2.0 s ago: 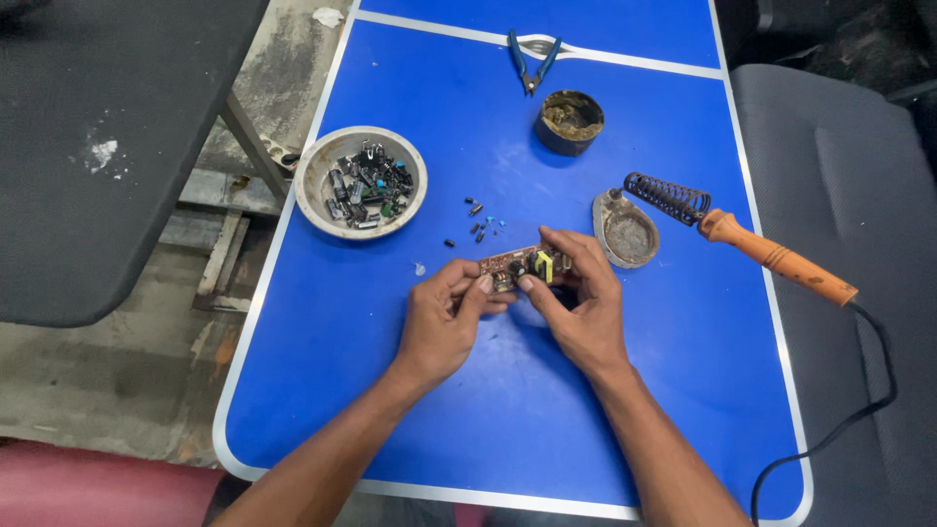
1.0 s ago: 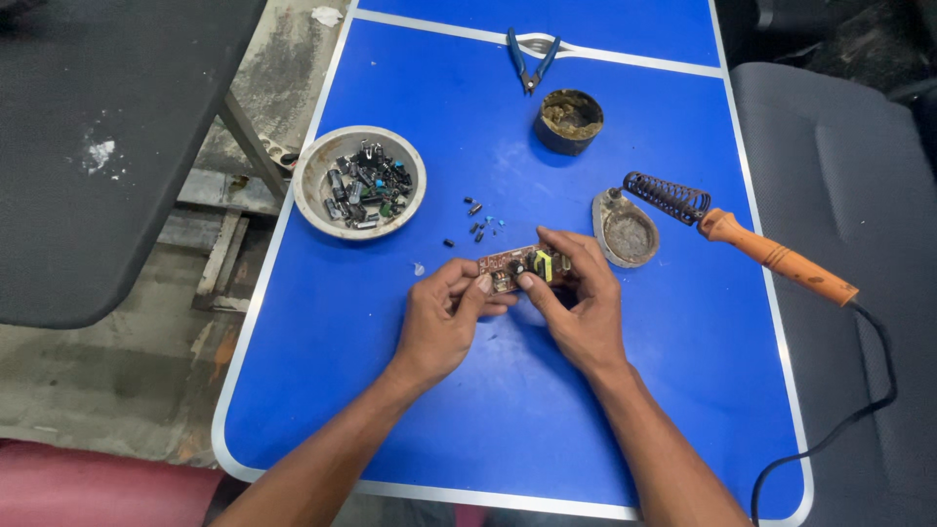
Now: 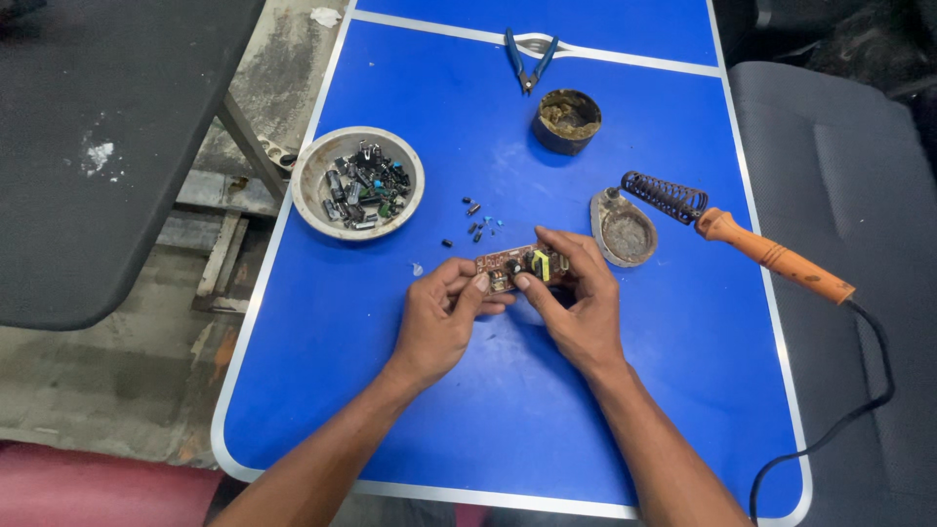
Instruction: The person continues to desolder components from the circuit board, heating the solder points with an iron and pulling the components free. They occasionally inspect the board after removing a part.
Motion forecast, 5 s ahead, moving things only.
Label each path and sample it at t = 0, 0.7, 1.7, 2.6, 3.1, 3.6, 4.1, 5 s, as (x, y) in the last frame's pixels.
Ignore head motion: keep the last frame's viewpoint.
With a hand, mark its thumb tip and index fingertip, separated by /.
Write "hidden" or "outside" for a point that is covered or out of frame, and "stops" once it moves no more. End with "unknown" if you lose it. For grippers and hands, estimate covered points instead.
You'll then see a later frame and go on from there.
small green and brown circuit board: (521, 268) (521, 269) (521, 268) (522, 269) (523, 269) (523, 268) (533, 276) (560, 325)
left hand: (487, 277)/(495, 275) (485, 277)/(496, 275) (485, 279)/(496, 276) (486, 278)/(495, 277) (486, 279)/(497, 278) (488, 279)/(499, 276) (490, 296)/(510, 281) (511, 360)/(522, 351)
right hand: (514, 278)/(536, 227) (515, 277)/(538, 226) (516, 278)/(538, 228) (514, 280)/(537, 228) (515, 278)/(536, 228) (518, 278)/(539, 228) (533, 285)/(563, 237) (553, 325)/(592, 305)

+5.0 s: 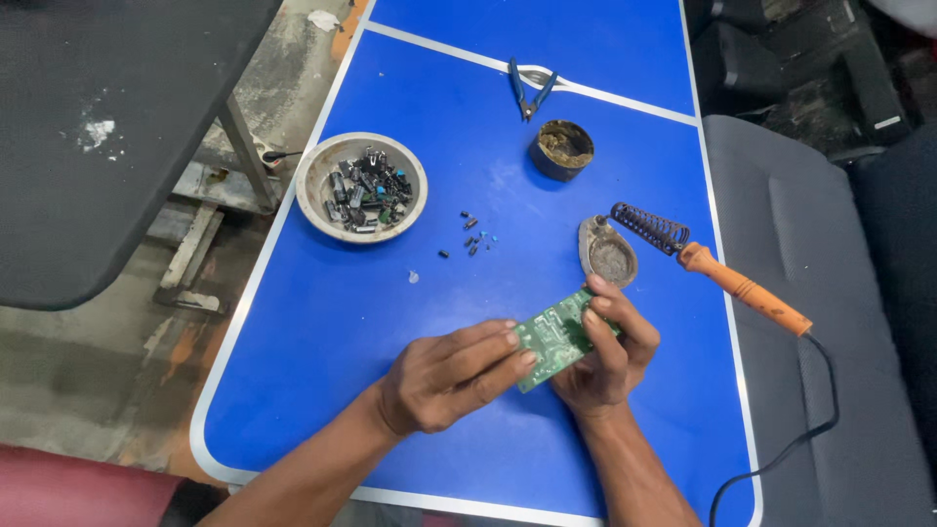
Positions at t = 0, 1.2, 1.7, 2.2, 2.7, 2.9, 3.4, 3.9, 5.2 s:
small green and brown circuit board: (561, 337) (532, 286) (523, 279) (502, 261) (508, 275) (499, 282) stops
left hand: (513, 367)/(527, 359) (492, 297)/(499, 290) (483, 292)/(488, 281) (496, 309)/(498, 288) (488, 292)/(473, 262) (474, 269)/(466, 253) (486, 281)/(476, 280) (484, 280)/(478, 286) (485, 281)/(480, 288)
right hand: (551, 337)/(590, 321) (528, 294)/(581, 242) (524, 291)/(568, 240) (504, 311)/(524, 274) (546, 281)/(528, 282) (533, 278)/(519, 274) (546, 278)/(527, 277) (542, 277)/(524, 269) (544, 276)/(526, 267)

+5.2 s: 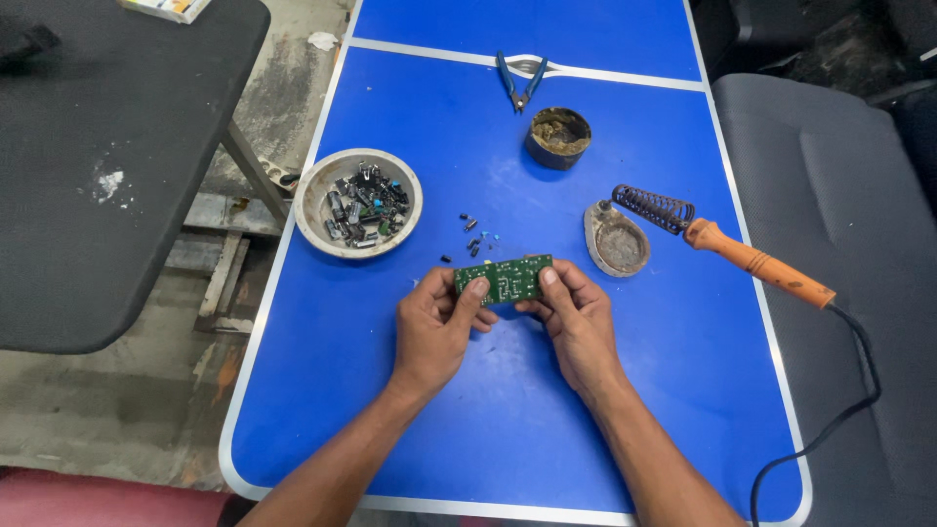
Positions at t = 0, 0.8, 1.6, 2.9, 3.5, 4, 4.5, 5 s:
orange-handled soldering iron: (719, 244) (719, 244) (719, 244) (717, 244) (759, 400) (616, 365) (608, 360) (603, 357)
left hand: (482, 281)/(481, 288) (483, 284)/(479, 275) (496, 294)/(499, 265) (493, 290)/(494, 261) (491, 288)/(494, 259) (495, 292)/(499, 266) stops
right hand: (545, 269)/(527, 261) (545, 270)/(529, 256) (545, 270)/(531, 260) (755, 242)/(753, 233) (785, 414)/(807, 414) (623, 374)/(633, 360) (616, 374)/(624, 358) (610, 371)/(618, 355)

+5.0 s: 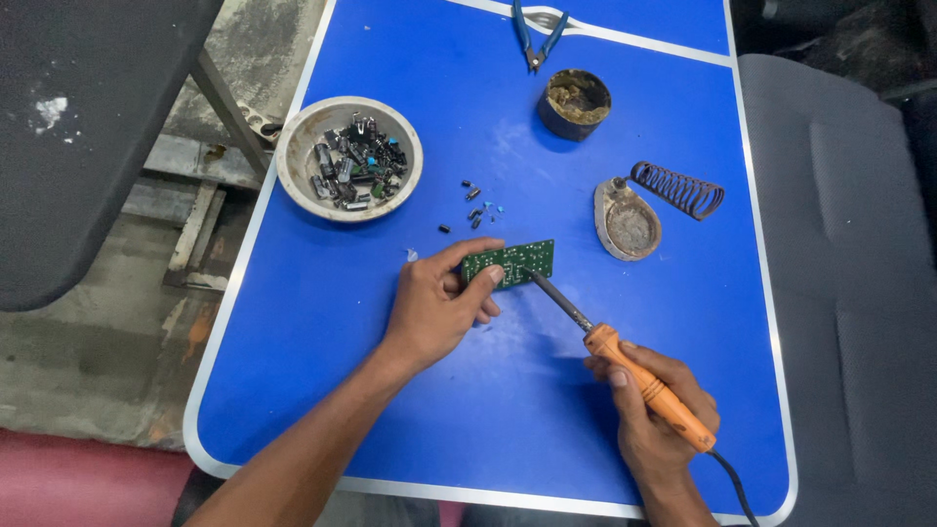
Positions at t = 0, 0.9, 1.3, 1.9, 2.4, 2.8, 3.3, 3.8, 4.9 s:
right hand: (617, 365)/(626, 348) (607, 365)/(619, 347) (602, 366)/(617, 348) stops

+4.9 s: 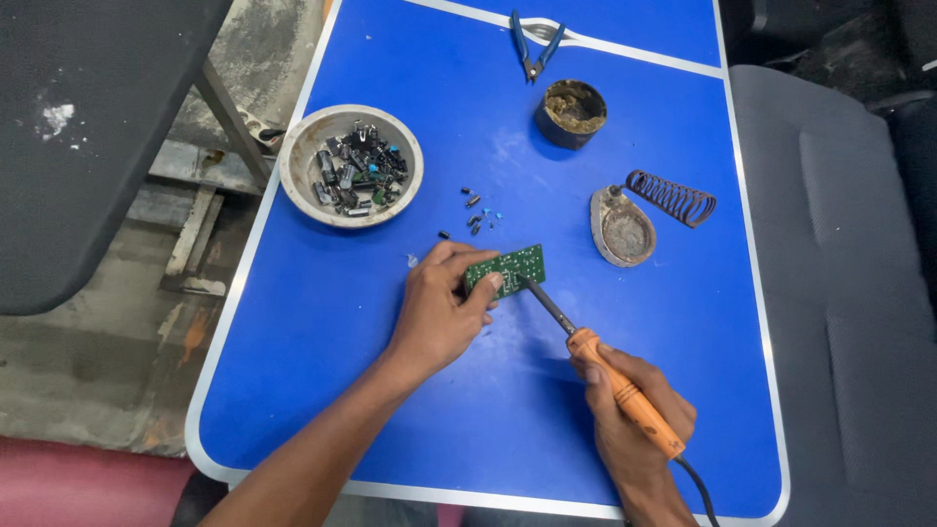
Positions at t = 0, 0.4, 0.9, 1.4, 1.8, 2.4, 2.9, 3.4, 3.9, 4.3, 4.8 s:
right hand: (596, 364)/(607, 353) (597, 364)/(607, 351) (592, 365)/(603, 353) (592, 363)/(604, 351) (586, 366)/(597, 357) (581, 369)/(590, 359) (575, 371)/(582, 363) (598, 366)/(610, 355) stops

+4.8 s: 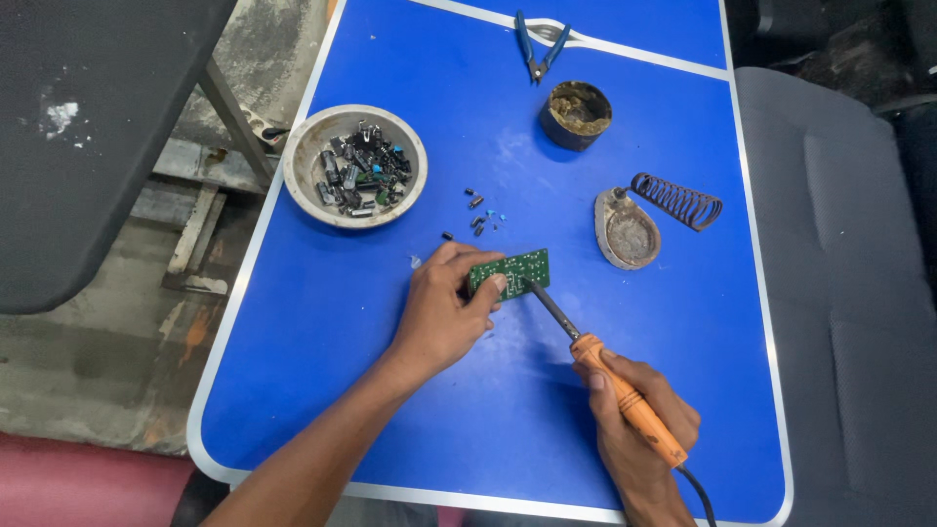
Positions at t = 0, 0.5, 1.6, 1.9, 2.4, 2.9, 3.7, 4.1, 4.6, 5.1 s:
right hand: (601, 371)/(609, 361) (597, 373)/(605, 361) (592, 373)/(601, 364) (594, 371)/(606, 358) (602, 356)/(609, 353) (583, 371)/(588, 363) (604, 372)/(615, 356) (595, 376)/(606, 362) stops

